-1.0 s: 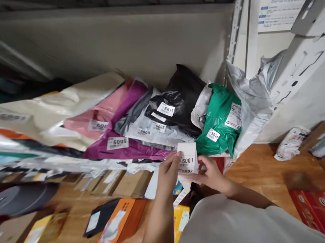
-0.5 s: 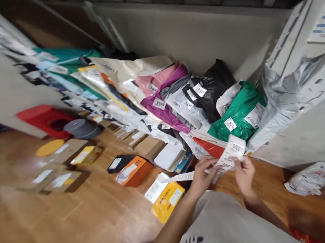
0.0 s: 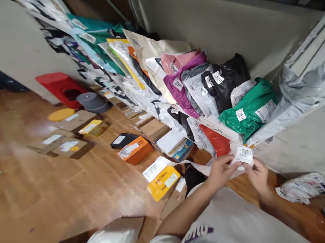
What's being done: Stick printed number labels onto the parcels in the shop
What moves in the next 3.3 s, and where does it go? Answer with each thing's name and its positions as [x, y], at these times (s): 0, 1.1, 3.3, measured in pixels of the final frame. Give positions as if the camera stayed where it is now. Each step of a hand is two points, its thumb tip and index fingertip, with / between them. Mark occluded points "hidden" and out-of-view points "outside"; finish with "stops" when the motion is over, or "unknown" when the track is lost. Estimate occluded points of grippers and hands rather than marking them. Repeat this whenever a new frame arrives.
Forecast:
long strip of printed number labels: [240, 162] [199, 150] [199, 146]
white number label 6001: [245, 155] [201, 145] hidden
left hand: [240, 165]/[239, 165] [199, 145]/[197, 147] [198, 140]/[199, 143]
right hand: [243, 163]/[242, 166] [203, 146]/[204, 146] [202, 134]/[198, 139]

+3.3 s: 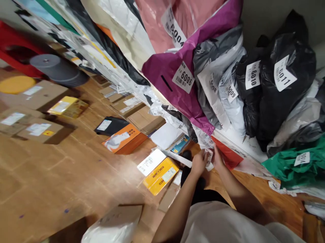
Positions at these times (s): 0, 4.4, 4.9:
long strip of printed number labels: [208, 159] outside outside
right hand: [213, 144]/[207, 148] outside outside

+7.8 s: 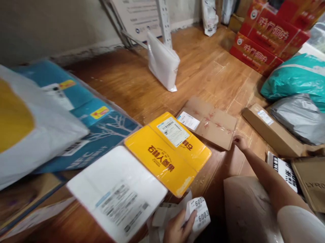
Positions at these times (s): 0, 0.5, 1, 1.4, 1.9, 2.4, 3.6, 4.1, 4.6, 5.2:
long strip of printed number labels: [199, 215] [194, 213] [193, 214] [191, 228] [186, 229] outside outside outside outside hidden
left hand: [193, 212]/[191, 221] [185, 211]/[186, 217] [195, 209]/[197, 196] [191, 214]/[198, 207] [190, 218]/[191, 219] [171, 240]/[176, 229] [160, 229]/[165, 227] outside unknown
right hand: [232, 141]/[232, 139] [223, 145]/[225, 143] [193, 213]/[194, 194] [188, 226]/[195, 208] [186, 210]/[193, 201] [201, 175]/[208, 170] [160, 229]/[166, 224] [160, 231]/[165, 226] [157, 224]/[170, 216] unknown

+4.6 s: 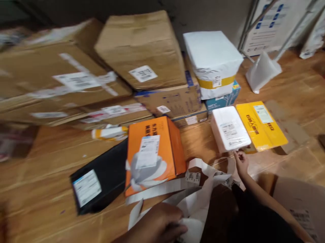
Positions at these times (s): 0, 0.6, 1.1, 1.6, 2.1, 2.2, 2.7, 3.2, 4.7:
long strip of printed number labels: [196, 206] [174, 204] [157, 210] [161, 214] [164, 218] [163, 218] [157, 223] [160, 218] [144, 216]
flat black plastic-wrapped parcel: [102, 179] [102, 179] [102, 179] [102, 179] [102, 179] [102, 179] [102, 179] [102, 179] [95, 182]
white number label 6007: hidden hidden hidden [163, 219] [163, 220] [162, 219] [156, 225] hidden [139, 202]
right hand: [234, 151]/[237, 156] [170, 191]/[172, 190] [152, 216]/[167, 202] [159, 213]/[161, 198] [162, 205]/[166, 202] [161, 205]/[165, 202] [153, 215]/[163, 207] [162, 198]/[167, 193] [138, 205]/[144, 205]

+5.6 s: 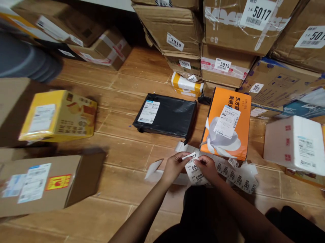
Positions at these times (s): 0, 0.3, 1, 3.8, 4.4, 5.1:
white number label 6007: [191, 157] [195, 153] [184, 138] hidden hidden hidden
white number label 6001: [193, 168] [198, 162] [195, 168] hidden hidden hidden
white number label 6002: [197, 178] [200, 170] [198, 178] hidden hidden hidden
left hand: [193, 157]/[192, 157] [194, 148]/[194, 151] [185, 134]/[184, 136] unknown
right hand: [194, 161]/[196, 164] [197, 153]/[202, 162] [196, 170]/[197, 175] unknown

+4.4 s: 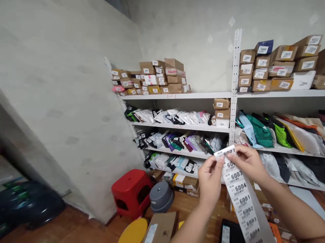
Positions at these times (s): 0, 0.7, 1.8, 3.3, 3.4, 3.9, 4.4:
long strip of printed number labels: [239, 194] [205, 133] [186, 114] [157, 100] stops
white number label 6001: [226, 153] [204, 123] [188, 109] [163, 91] stops
white number label 6002: [230, 165] [204, 126] [187, 111] [158, 86] [158, 85] [165, 81] [159, 82]
left hand: [226, 158]/[227, 160] [196, 122]/[198, 123] [187, 108]/[188, 108] [157, 85]/[159, 89] [159, 86]/[160, 87] [155, 90]/[158, 92] [158, 86]/[160, 88]
right hand: [226, 157]/[228, 161] [203, 123]/[204, 125] [189, 107]/[189, 108] [159, 85]/[160, 85] [160, 84]/[161, 84] [166, 81]/[165, 77] [157, 86]/[160, 84]

